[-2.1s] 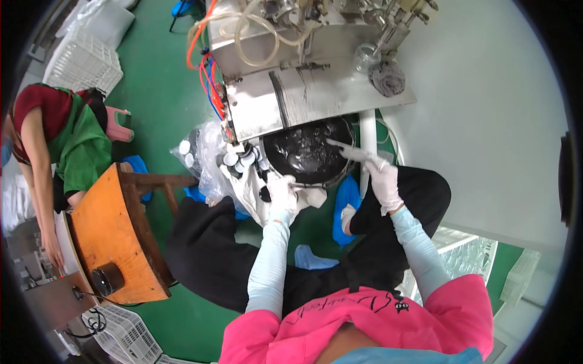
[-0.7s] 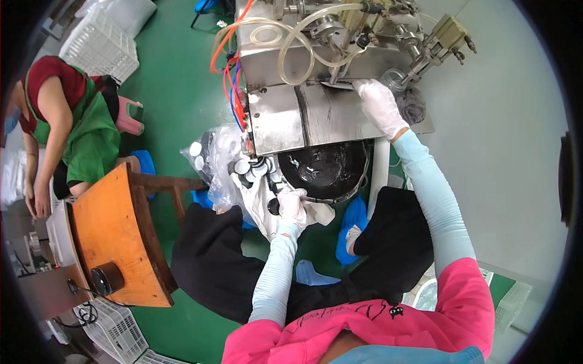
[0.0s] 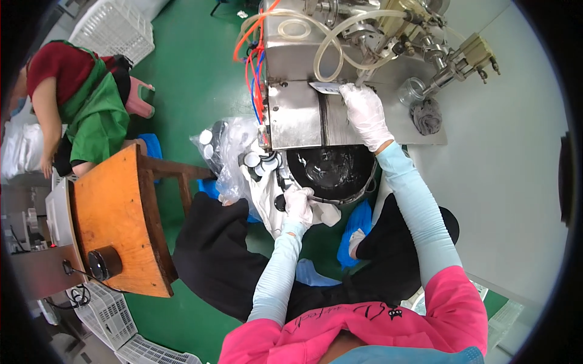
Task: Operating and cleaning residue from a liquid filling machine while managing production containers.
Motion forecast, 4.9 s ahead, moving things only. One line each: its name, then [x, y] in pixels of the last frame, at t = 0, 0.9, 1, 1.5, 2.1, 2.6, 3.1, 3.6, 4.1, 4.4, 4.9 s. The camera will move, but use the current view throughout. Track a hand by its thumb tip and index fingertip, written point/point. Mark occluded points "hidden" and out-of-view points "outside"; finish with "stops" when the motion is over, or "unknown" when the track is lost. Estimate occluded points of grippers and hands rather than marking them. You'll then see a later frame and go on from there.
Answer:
metal pot of black paste: [332, 167] [330, 169] [330, 170] [331, 170] [325, 170] [321, 169] [324, 168] [331, 167] [344, 169] [343, 170] [339, 168]
grey slotted spatula: [335, 89] [353, 173] [354, 177] [381, 185] [341, 185] [335, 168] [358, 166] [378, 168] [389, 173] [392, 177] [385, 168]
right hand: [348, 97]/[345, 92] [368, 171]/[364, 165] [368, 178]/[363, 170] [391, 191]/[391, 183] [348, 185]/[349, 179] [338, 174]/[350, 177] [358, 172]/[369, 176] [376, 176]/[382, 172] [383, 180]/[390, 177] [388, 184]/[395, 182] [383, 175]/[388, 170]

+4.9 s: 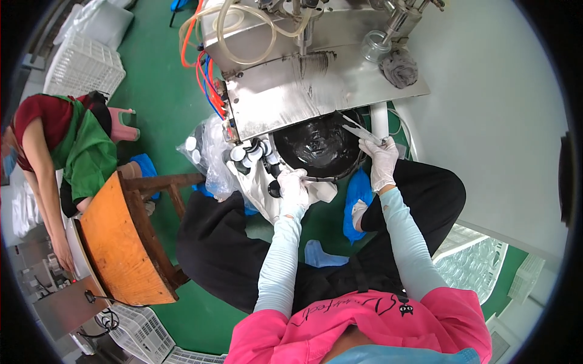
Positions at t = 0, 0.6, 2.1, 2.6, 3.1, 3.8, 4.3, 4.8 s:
grey slotted spatula: [363, 133] [342, 134] [352, 147] stops
grey cleaning rag: [399, 68] [399, 68] [399, 68] [396, 68] [415, 78] [361, 81] [359, 79] [344, 65]
left hand: [301, 171]/[298, 170] [299, 172]/[296, 170] [306, 165]/[304, 165] [309, 169]/[313, 167] [324, 177]/[334, 171] [310, 153]/[315, 156] [339, 78]/[349, 60] [325, 66]/[327, 52]
right hand: [367, 141]/[373, 133] [347, 137]/[362, 134] [364, 141]/[363, 138] [409, 67]/[415, 68] [439, 58]/[436, 57] [399, 97]/[398, 94] [390, 87]/[394, 78] [348, 83]/[350, 60]

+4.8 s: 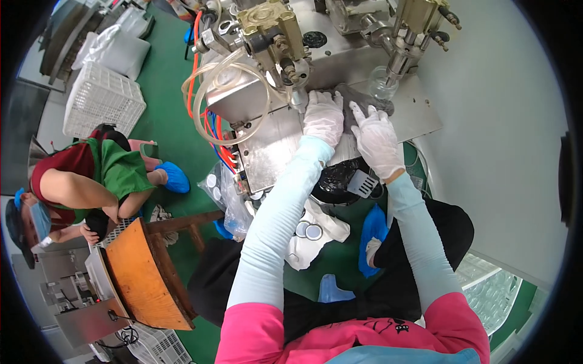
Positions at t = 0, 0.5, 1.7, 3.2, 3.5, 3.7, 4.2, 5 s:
grey cleaning rag: [352, 106] [314, 115] [334, 164] [325, 160] [282, 120] [282, 129] [332, 164] [333, 176]
left hand: [333, 109]/[334, 94] [293, 123]/[289, 114] [317, 182]/[320, 168] [313, 171]/[307, 161] [275, 125]/[268, 115] [271, 133]/[271, 124] [315, 180]/[313, 154] [318, 186]/[322, 169]
right hand: [356, 127]/[356, 103] [329, 111]/[321, 98] [347, 172]/[338, 165] [331, 163]/[316, 157] [281, 120]/[270, 115] [282, 122]/[275, 118] [343, 162]/[330, 158] [341, 194]/[332, 191]

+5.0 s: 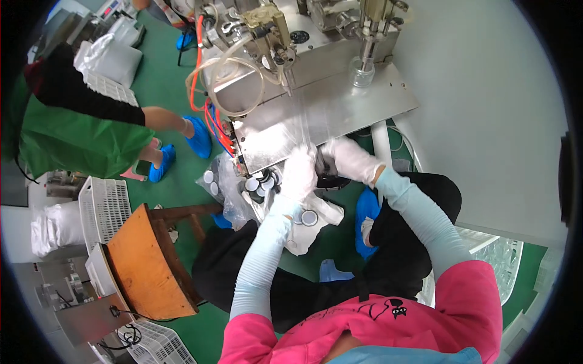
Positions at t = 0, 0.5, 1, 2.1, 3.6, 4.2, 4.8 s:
grey cleaning rag: [323, 162] [274, 113] [311, 138] [393, 127] [378, 123] [333, 130] [396, 86]
left hand: [310, 165]/[312, 149] [263, 111]/[261, 99] [302, 143]/[302, 144] [390, 128]/[387, 125] [290, 229]/[274, 209] [292, 225]/[279, 206] [305, 223]/[298, 201]
right hand: [331, 171]/[323, 169] [282, 110]/[272, 96] [315, 137]/[314, 140] [400, 122]/[394, 122] [376, 120]/[367, 109] [335, 139]/[332, 135] [396, 94]/[403, 59]

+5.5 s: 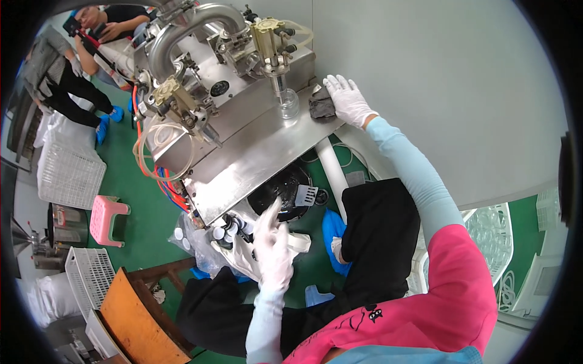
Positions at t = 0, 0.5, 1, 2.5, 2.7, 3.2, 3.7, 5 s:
left hand: [286, 228]/[278, 206] [325, 116]/[322, 102] [337, 121]/[329, 110] [236, 244]/[218, 219] [220, 236]/[224, 234] unknown
right hand: [337, 100]/[330, 82] [336, 112]/[328, 96] [334, 104]/[336, 105] [240, 263]/[224, 255] [226, 264]/[223, 264] [478, 47]/[520, 222] [560, 172]/[534, 122] unknown

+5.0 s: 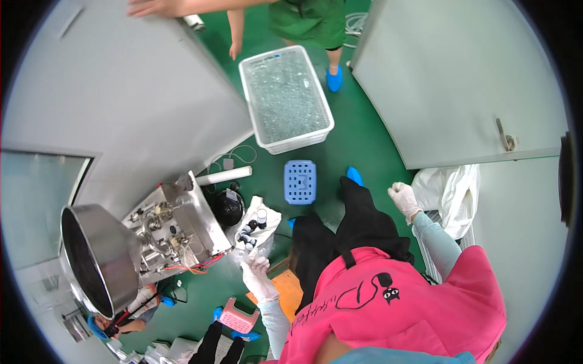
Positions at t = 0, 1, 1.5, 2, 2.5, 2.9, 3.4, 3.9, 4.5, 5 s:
left hand: [239, 261]/[253, 252] [318, 149]/[323, 159] [346, 105]/[339, 111] [352, 166]/[348, 167] [363, 154]/[360, 151] [336, 153]/[335, 162] [450, 202]/[447, 206] [439, 190]/[428, 189] [403, 151]/[398, 153] [422, 147]/[420, 149]
right hand: [389, 189]/[394, 193] [429, 197]/[433, 194] [362, 300]/[360, 302] [416, 274]/[416, 271] [402, 264]/[400, 267] [439, 232]/[432, 236] [429, 193]/[430, 188] [453, 213]/[451, 210] [370, 281]/[364, 276] [374, 290]/[375, 289]

